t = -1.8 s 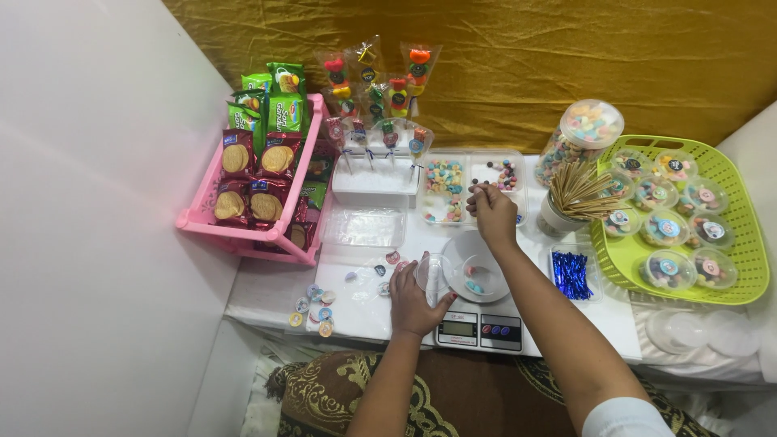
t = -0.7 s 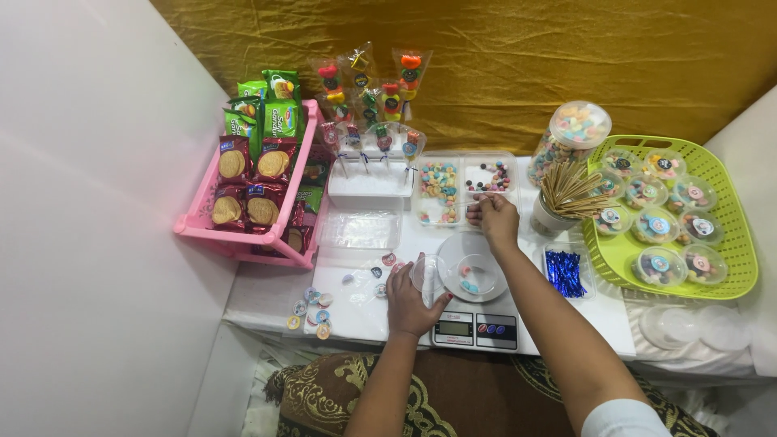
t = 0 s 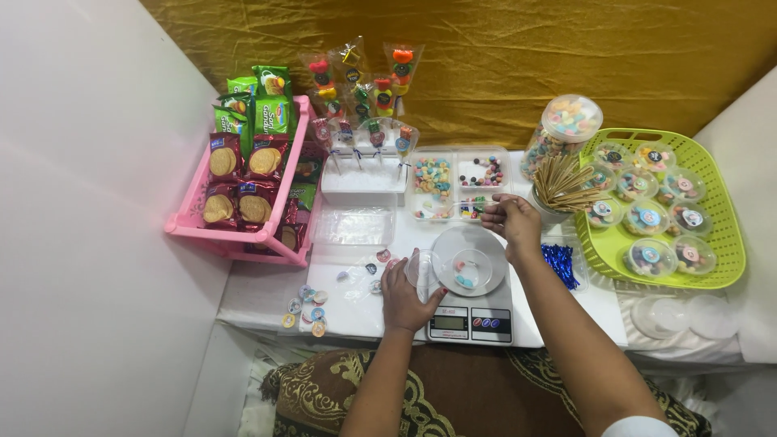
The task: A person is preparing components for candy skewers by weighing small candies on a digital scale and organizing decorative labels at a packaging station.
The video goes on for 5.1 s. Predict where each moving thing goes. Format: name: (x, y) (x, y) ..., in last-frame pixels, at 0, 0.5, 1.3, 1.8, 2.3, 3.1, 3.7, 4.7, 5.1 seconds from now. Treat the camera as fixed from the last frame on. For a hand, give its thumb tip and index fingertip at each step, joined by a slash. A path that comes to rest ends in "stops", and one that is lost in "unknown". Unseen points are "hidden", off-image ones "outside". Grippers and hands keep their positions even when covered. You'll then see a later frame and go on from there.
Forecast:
clear plastic spoon: (469, 208) (511, 249) (496, 252) (452, 196) (455, 202) (466, 205) (457, 207) (505, 258) (492, 275)
right hand: (504, 201)/(494, 198) (550, 234)/(539, 236) (528, 240)/(516, 242) (466, 191)/(459, 188) (478, 192)/(468, 192) (498, 202)/(488, 200) (480, 200)/(471, 198) (541, 259)/(532, 257) (510, 272)/(508, 272)

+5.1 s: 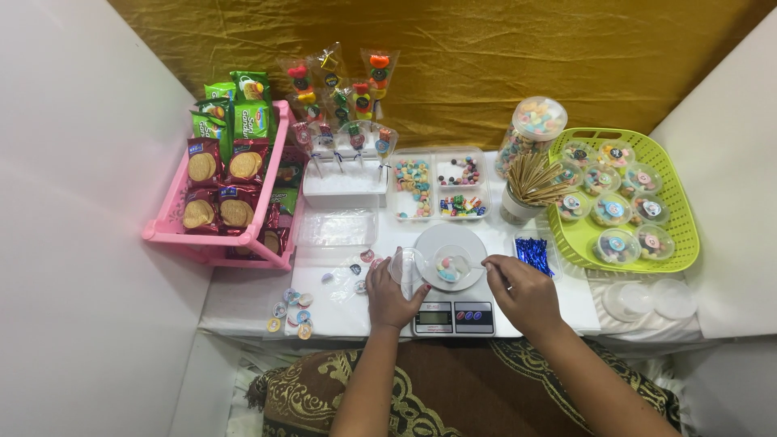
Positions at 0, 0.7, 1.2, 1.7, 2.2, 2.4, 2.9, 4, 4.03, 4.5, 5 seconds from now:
clear plastic spoon: (471, 267) (461, 264) (458, 262) (459, 259) (459, 261) (458, 260) (462, 256) (433, 198) (434, 198) (437, 206) (462, 209)
right hand: (487, 263)/(486, 263) (467, 264)/(469, 265) (463, 259)/(465, 262) (465, 256)/(465, 258) (466, 258)/(467, 259) (465, 257)/(467, 260) (469, 254)/(469, 256) (452, 191)/(444, 191) (454, 193)/(445, 192) (461, 202)/(451, 201) (489, 203)/(479, 203)

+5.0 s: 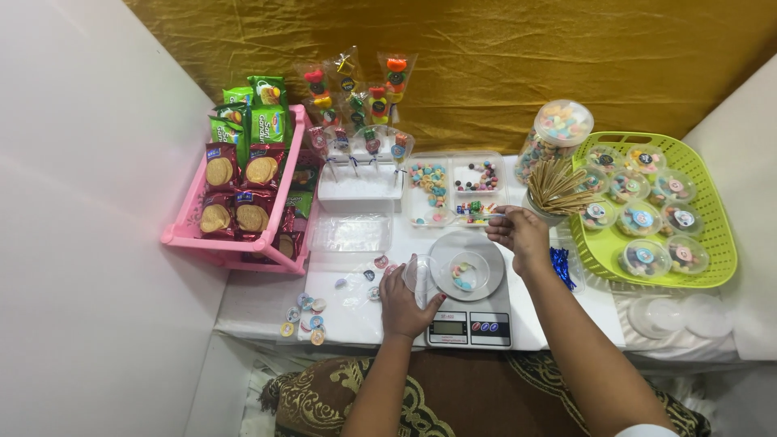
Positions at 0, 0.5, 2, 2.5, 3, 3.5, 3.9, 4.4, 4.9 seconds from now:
clear plastic spoon: (481, 216) (506, 253) (475, 255) (446, 186) (447, 194) (444, 198) (447, 192) (448, 197) (462, 205)
right hand: (509, 211)/(499, 210) (532, 234)/(524, 237) (482, 245)/(482, 248) (461, 193)/(454, 187) (459, 194)/(454, 191) (455, 191)/(449, 191) (462, 186)/(453, 188) (468, 189)/(457, 189) (493, 200)/(480, 198)

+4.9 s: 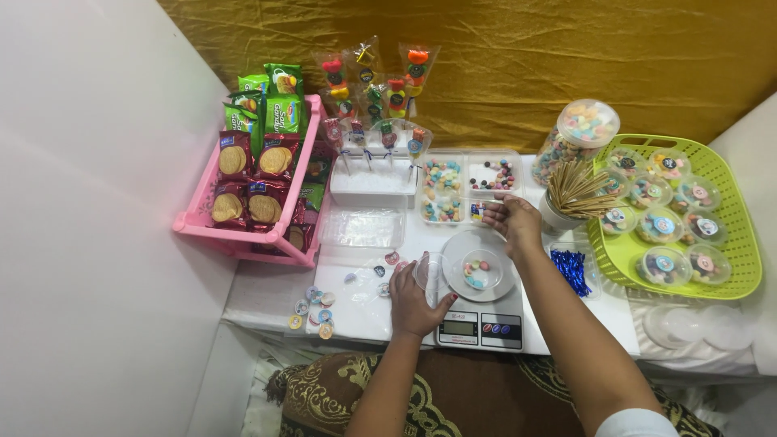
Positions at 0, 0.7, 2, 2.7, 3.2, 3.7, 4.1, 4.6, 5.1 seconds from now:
clear plastic spoon: (477, 203) (518, 249) (470, 199) (529, 236) (535, 247) (501, 249) (496, 252) stops
right hand: (509, 199)/(496, 197) (541, 232)/(534, 240) (500, 196)/(489, 194) (572, 219)/(560, 222) (565, 227)/(554, 234) (513, 233)/(509, 239) (504, 236)/(501, 239) (498, 241)/(498, 249) (499, 239)/(497, 246)

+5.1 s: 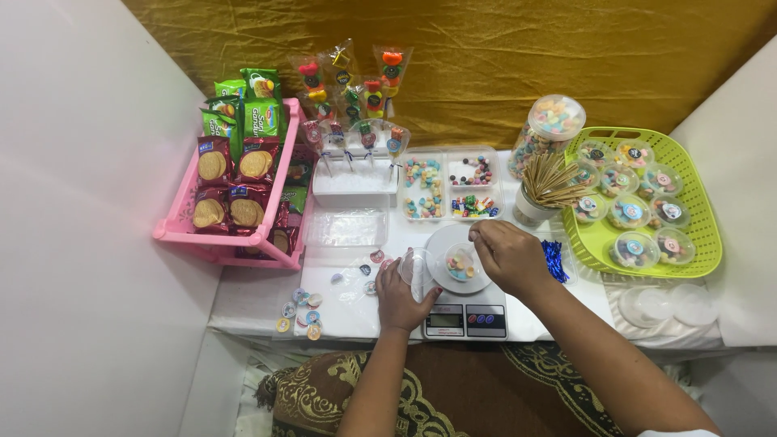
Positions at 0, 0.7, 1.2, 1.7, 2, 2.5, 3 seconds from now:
clear plastic spoon: (470, 243) (471, 246) (474, 247) (463, 193) (440, 191) (443, 194) (450, 203)
right hand: (475, 231)/(474, 238) (473, 234)/(476, 243) (476, 237)/(476, 242) (474, 188)/(467, 191) (455, 182)/(444, 184) (464, 185)/(452, 187) (482, 197)/(470, 196)

